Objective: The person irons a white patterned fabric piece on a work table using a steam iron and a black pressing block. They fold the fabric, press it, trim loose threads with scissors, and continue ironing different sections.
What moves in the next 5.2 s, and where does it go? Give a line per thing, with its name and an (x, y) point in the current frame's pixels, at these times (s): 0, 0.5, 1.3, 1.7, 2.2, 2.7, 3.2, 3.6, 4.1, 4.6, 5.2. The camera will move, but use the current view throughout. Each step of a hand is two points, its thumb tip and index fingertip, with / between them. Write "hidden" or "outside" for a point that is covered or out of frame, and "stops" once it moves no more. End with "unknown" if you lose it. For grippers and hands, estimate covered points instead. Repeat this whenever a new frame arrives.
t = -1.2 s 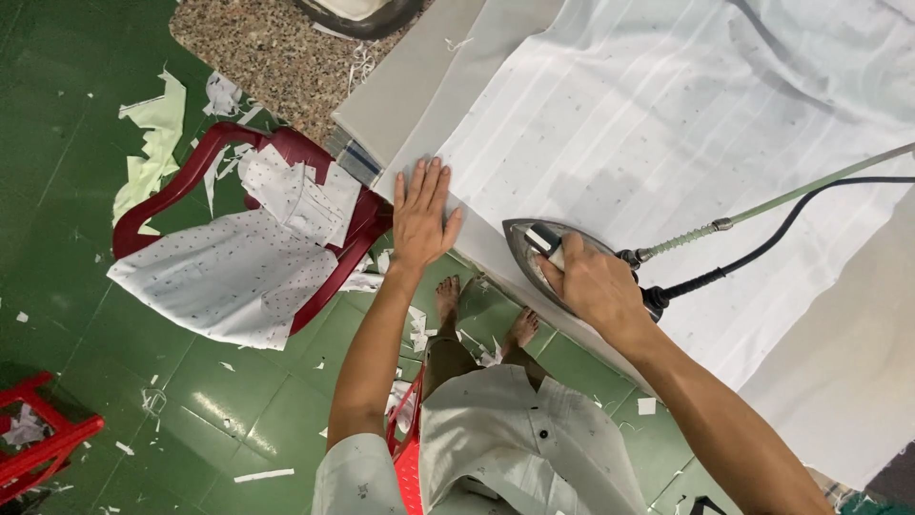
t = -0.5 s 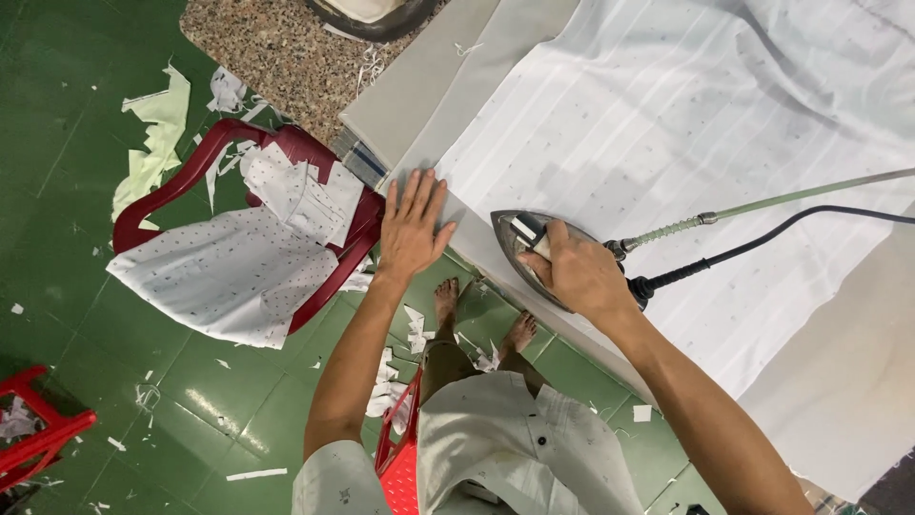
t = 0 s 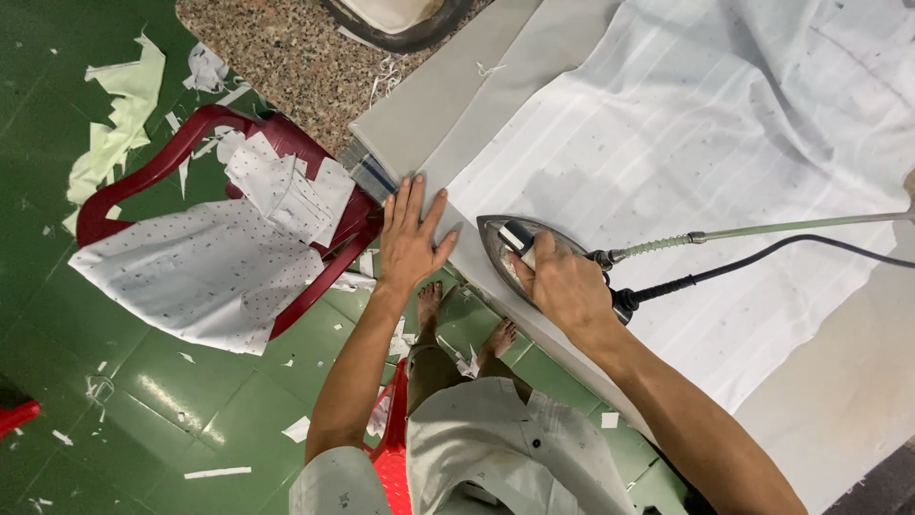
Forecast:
steam iron: (540, 265) (471, 205) (535, 271) (679, 386) (717, 406) (558, 205) (554, 101) (669, 220) (718, 273) (760, 327) (730, 315)
white patterned fabric piece: (701, 179) (701, 179) (701, 179) (701, 179) (701, 179) (701, 179) (701, 179) (701, 179) (730, 205) (747, 210) (749, 211)
black phone-like slab: hidden hidden hidden hidden hidden hidden hidden hidden (683, 59) (637, 70) (558, 39)
left hand: (458, 228)/(446, 188) (389, 248)/(357, 214) (488, 207)/(478, 156) (513, 212)/(509, 162) (514, 210)/(505, 158) (491, 213)/(465, 160) (488, 209)/(463, 154) (594, 90)/(589, 25) (654, 175)/(672, 157) (612, 103)/(640, 55) (619, 226)/(635, 197)
right hand: (514, 264)/(544, 252) (440, 204)/(475, 189) (505, 254)/(537, 249) (665, 375)/(689, 374) (706, 411)/(729, 399) (521, 208)/(541, 198) (526, 72)/(556, 76) (679, 189)/(695, 217) (750, 246)/(750, 276) (805, 308)/(805, 336) (743, 310)/(759, 302)

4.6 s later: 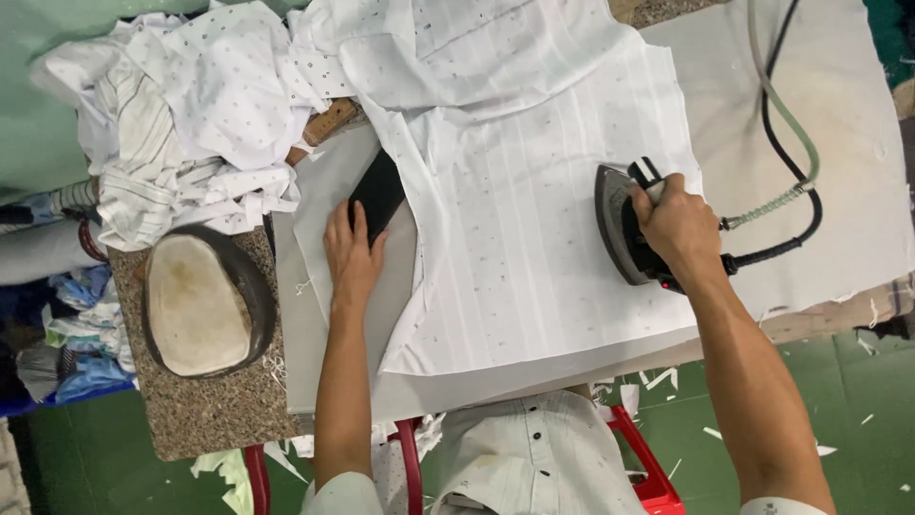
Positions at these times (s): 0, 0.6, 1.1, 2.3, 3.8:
steam iron: (635, 226) (591, 262) (418, 338) (768, 246) (795, 201)
white patterned fabric piece: (529, 179) (536, 170) (527, 194) (527, 194) (517, 213)
black phone-like slab: (375, 197) (322, 236) stops
left hand: (383, 232)/(359, 201) (479, 275)/(464, 251) (330, 398)/(295, 399) (424, 357)/(381, 349) (444, 360)/(409, 343)
right hand: (635, 192)/(669, 198) (583, 261)/(596, 232) (392, 377)/(404, 344) (770, 216)/(803, 214) (625, 308)/(632, 273)

